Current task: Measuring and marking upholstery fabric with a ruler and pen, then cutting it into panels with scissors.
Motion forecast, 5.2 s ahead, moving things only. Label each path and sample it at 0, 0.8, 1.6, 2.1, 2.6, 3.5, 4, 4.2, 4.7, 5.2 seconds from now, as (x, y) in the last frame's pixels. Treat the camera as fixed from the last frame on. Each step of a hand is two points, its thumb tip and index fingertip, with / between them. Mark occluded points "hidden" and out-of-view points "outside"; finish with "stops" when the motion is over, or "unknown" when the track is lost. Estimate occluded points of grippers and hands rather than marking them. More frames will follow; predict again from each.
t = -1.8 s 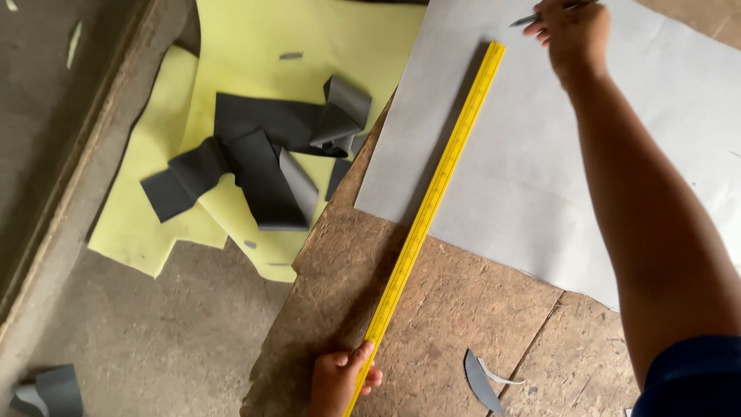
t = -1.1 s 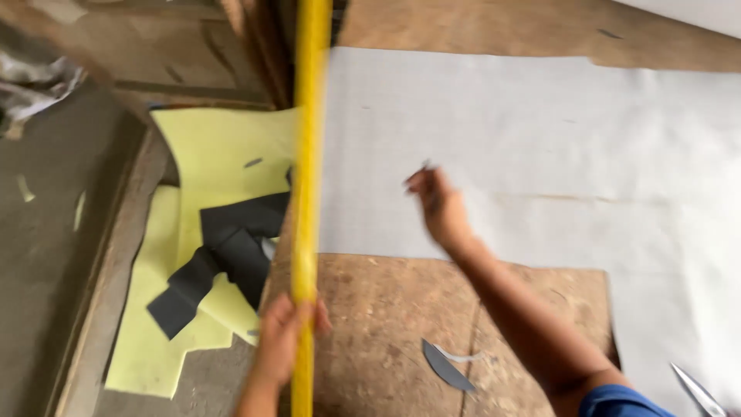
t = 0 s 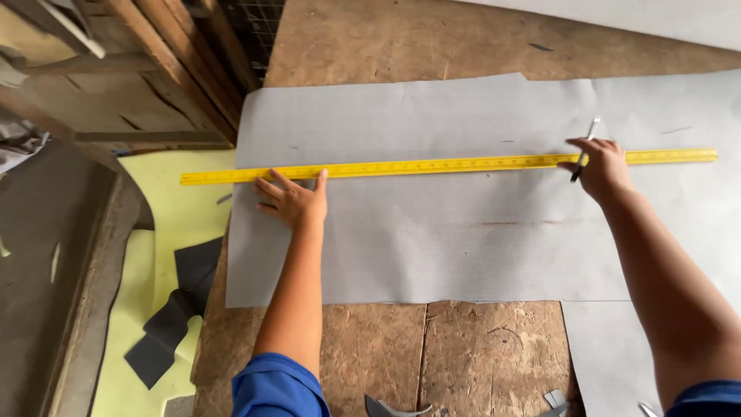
long yellow ruler: (452, 166) (411, 148) (434, 151) (470, 169) (470, 162) (497, 157) (493, 168) (534, 226) (613, 311) (602, 325)
black and silver pen: (585, 151) (375, 111) (663, 131) hidden hidden (652, 163) (604, 177) (636, 266) outside outside
left hand: (323, 170)/(269, 170) (331, 149)/(269, 151) (328, 157)/(270, 156) (352, 173)/(319, 162) (350, 170)/(313, 159) (349, 165)/(312, 157) (350, 167)/(313, 153) (355, 172)/(326, 150) (595, 282)/(583, 232) (610, 284)/(597, 231)
right hand: (561, 163)/(567, 142) (372, 105)/(375, 109) (639, 134)/(633, 135) (569, 166)/(561, 149) unknown

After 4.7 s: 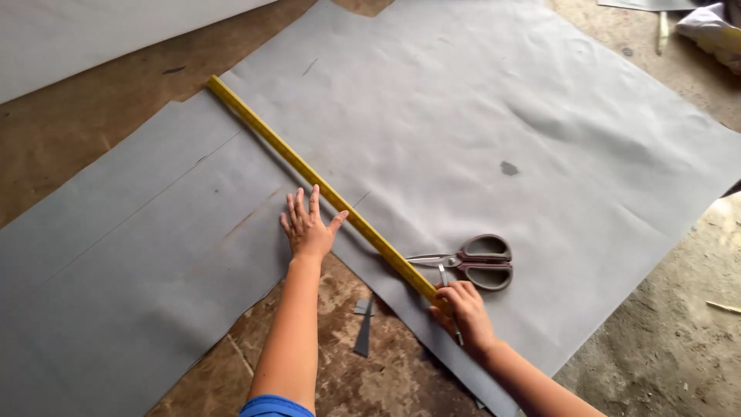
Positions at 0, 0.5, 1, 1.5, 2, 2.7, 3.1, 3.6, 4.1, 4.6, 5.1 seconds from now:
long yellow ruler: (361, 226) (377, 235) (368, 224) (356, 208) (344, 195) (446, 239) (450, 221) (366, 227) (341, 255) (340, 258) (324, 237)
black and silver pen: (449, 301) (461, 269) (530, 231) (361, 142) (287, 114) (483, 240) (545, 256) (491, 299) (477, 328) (471, 324) (307, 151)
maroon-handled scissors: (463, 262) (463, 262) (513, 229) hidden hidden (526, 250) (526, 250) (526, 250) (526, 250) (526, 250) hidden
large grey fabric sheet: (405, 180) (405, 180) (405, 180) (405, 180) (405, 180) (405, 180) (407, 177) (394, 188) (393, 224) (300, 220) (300, 220)
left hand: (345, 213)/(314, 186) (356, 206)/(323, 177) (357, 207)/(324, 178) (360, 206)/(325, 179) (361, 204)/(327, 178) (350, 265)/(330, 264) (256, 264)/(272, 267) (270, 293)/(278, 294) (328, 306)/(333, 306) (327, 247)/(294, 221) (333, 242)/(299, 217)
right hand: (431, 305)/(437, 298) (440, 285)/(446, 271) (504, 242)/(516, 223) (351, 143)/(351, 139) (276, 113)/(276, 122) (479, 269)/(479, 258) (531, 269)/(531, 259) (480, 318)/(483, 311) (465, 348)/(467, 340) (459, 339)/(459, 332) (294, 154)/(296, 151)

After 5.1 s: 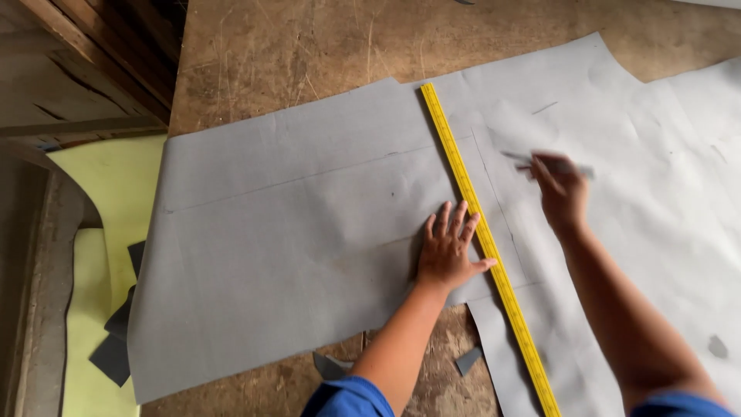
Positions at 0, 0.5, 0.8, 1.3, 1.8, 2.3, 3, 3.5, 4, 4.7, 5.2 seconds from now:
long yellow ruler: (489, 249) (484, 226) (484, 226) (482, 249) (258, 313) (86, 324) (230, 347) (228, 334) (233, 297) (232, 315) (234, 335)
black and silver pen: (548, 164) (466, 64) (465, 61) (435, 194) (390, 400) outside (363, 380) (348, 331) (218, 123) (355, 300) (371, 300)
large grey fabric sheet: (538, 249) (538, 249) (538, 249) (538, 249) (538, 249) (538, 249) (538, 249) (538, 249) (538, 249) (538, 249) (527, 210)
left hand: (496, 261)/(476, 213) (496, 257)/(478, 209) (497, 259)/(477, 211) (484, 268)/(469, 225) (204, 261)/(212, 260) (72, 342)/(77, 309) (219, 337)/(218, 319) (224, 320)/(230, 327) (234, 312)/(242, 320) (233, 313)/(237, 321) (232, 317)/(233, 322)
right hand: (532, 159)/(535, 157) (458, 67)/(454, 68) (463, 58)/(466, 72) (507, 365)/(527, 352) (359, 414)/(371, 409) outside (344, 399)/(343, 392) (330, 346)/(329, 336) (203, 126)/(205, 128) (353, 321)/(335, 300) (371, 313)/(357, 305)

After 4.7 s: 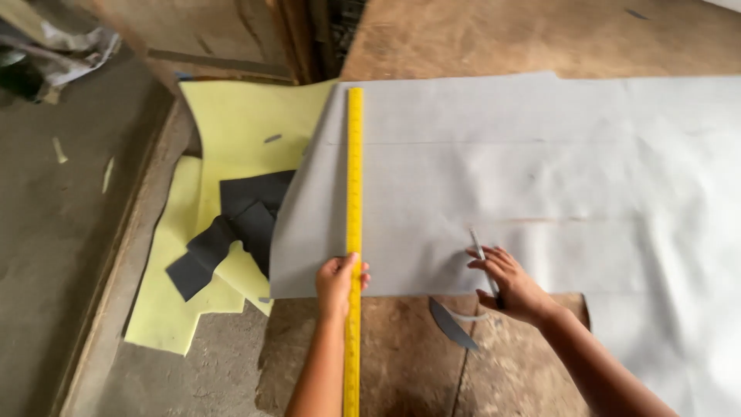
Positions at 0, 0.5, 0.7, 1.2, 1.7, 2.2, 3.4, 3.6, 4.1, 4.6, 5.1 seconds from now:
long yellow ruler: (353, 255) (353, 273) (354, 274) (388, 268) (442, 287) (435, 253) (438, 227) (438, 229) (443, 225) (427, 232) (430, 243)
black and silver pen: (485, 266) (496, 272) (498, 278) (552, 345) (589, 289) (558, 200) (587, 167) (516, 189) (342, 240) (617, 160) (536, 208)
large grey fabric sheet: (602, 208) (681, 258) (682, 263) (664, 281) (654, 283) stops
left hand: (356, 253)/(355, 262) (357, 255)/(352, 261) (357, 253)/(355, 258) (387, 281)/(380, 279) (508, 259)/(510, 238) (378, 283)/(350, 269) (396, 252)/(330, 268) (398, 251)/(331, 267) (379, 266)/(332, 266) (391, 253)/(327, 270) (378, 275)/(328, 273)
right hand: (476, 286)/(467, 262) (491, 284)/(483, 273) (493, 290)/(484, 279) (547, 353)/(536, 342) (561, 301)/(571, 285) (529, 212)/(544, 195) (551, 180)/(566, 158) (452, 186)/(432, 172) (334, 248)/(332, 250) (603, 162)/(593, 161) (530, 229)/(528, 216)

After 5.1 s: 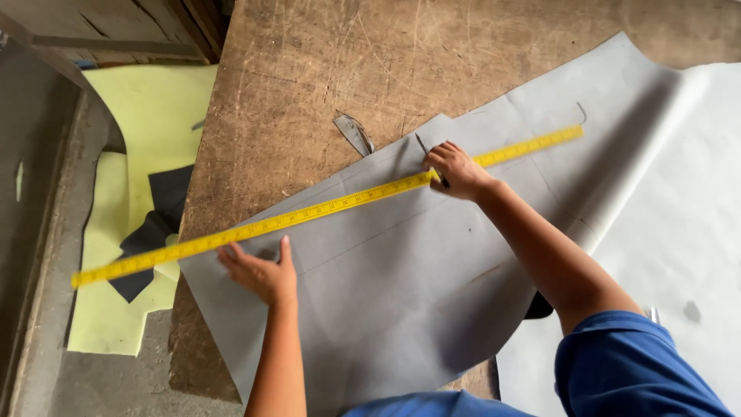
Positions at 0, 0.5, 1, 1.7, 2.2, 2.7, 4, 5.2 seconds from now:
long yellow ruler: (336, 205) (369, 208) (476, 229) (458, 240) (444, 218) (451, 231) (701, 338) (701, 338)
black and silver pen: (432, 160) (425, 193) (538, 314) (514, 330) (462, 131) (484, 235) (641, 278) (641, 278)
maroon-handled scissors: (654, 315) (654, 315) (654, 315) (654, 315) (654, 315) (654, 315) (618, 384) (419, 333)
large grey fabric sheet: (579, 237) (559, 252) (526, 240) (518, 248) (518, 248) (518, 248) (518, 248) (513, 268)
left hand: (286, 242)/(230, 246) (247, 294)/(199, 301) (136, 231)/(67, 233) (452, 216)/(432, 168) (452, 220)/(431, 170) (451, 217)/(430, 169) (410, 333)/(417, 316) (422, 318)/(418, 315)
right hand: (429, 181)/(426, 168) (424, 217)/(422, 210) (508, 317)/(519, 322) (489, 327)/(499, 327) (458, 125)/(454, 123) (473, 226)/(474, 230) outside/(658, 412) (428, 322)/(401, 311)

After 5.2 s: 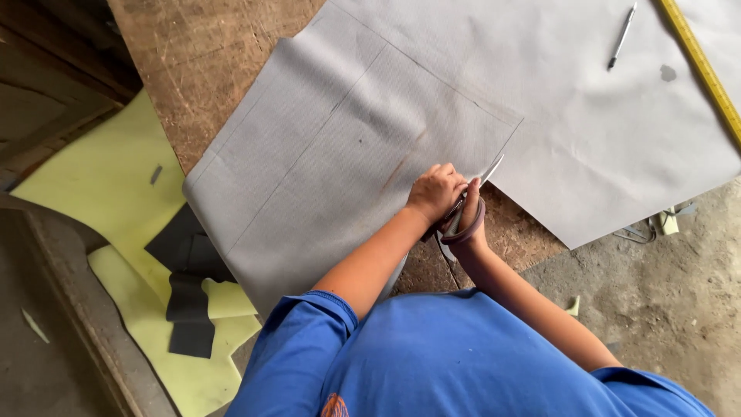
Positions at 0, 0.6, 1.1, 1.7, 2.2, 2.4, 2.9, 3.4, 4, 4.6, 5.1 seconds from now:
maroon-handled scissors: (469, 203) (477, 186) (492, 174) (551, 163) (529, 137) (502, 119) (422, 50) (359, 46) (629, 84) (631, 207) (602, 246)
large grey fabric sheet: (509, 110) (507, 111) (503, 110) (517, 97) (513, 83) (517, 68) (523, 35) outside stops
grey fabric panel with pen lines: hidden hidden hidden hidden hidden hidden hidden (358, 187) (502, 53) (515, 115) (509, 132)
left hand: (465, 187)/(460, 187) (460, 184)/(452, 187) (455, 184)/(449, 185) (500, 136)/(501, 142) (503, 133)/(502, 139) (506, 131)/(505, 141) (518, 132)/(516, 136) (529, 134)/(528, 138) (495, 197)/(492, 195) (556, 198)/(563, 190) (562, 208)/(565, 208)
right hand: (476, 174)/(447, 184) (485, 162)/(460, 178) (502, 148)/(479, 168) (540, 156)/(534, 175) (513, 139)/(522, 150) (486, 115)/(494, 130) (396, 47)/(414, 68) (362, 59)/(362, 42) (605, 94)/(611, 88) (610, 186)/(616, 198) (592, 239)/(584, 252)

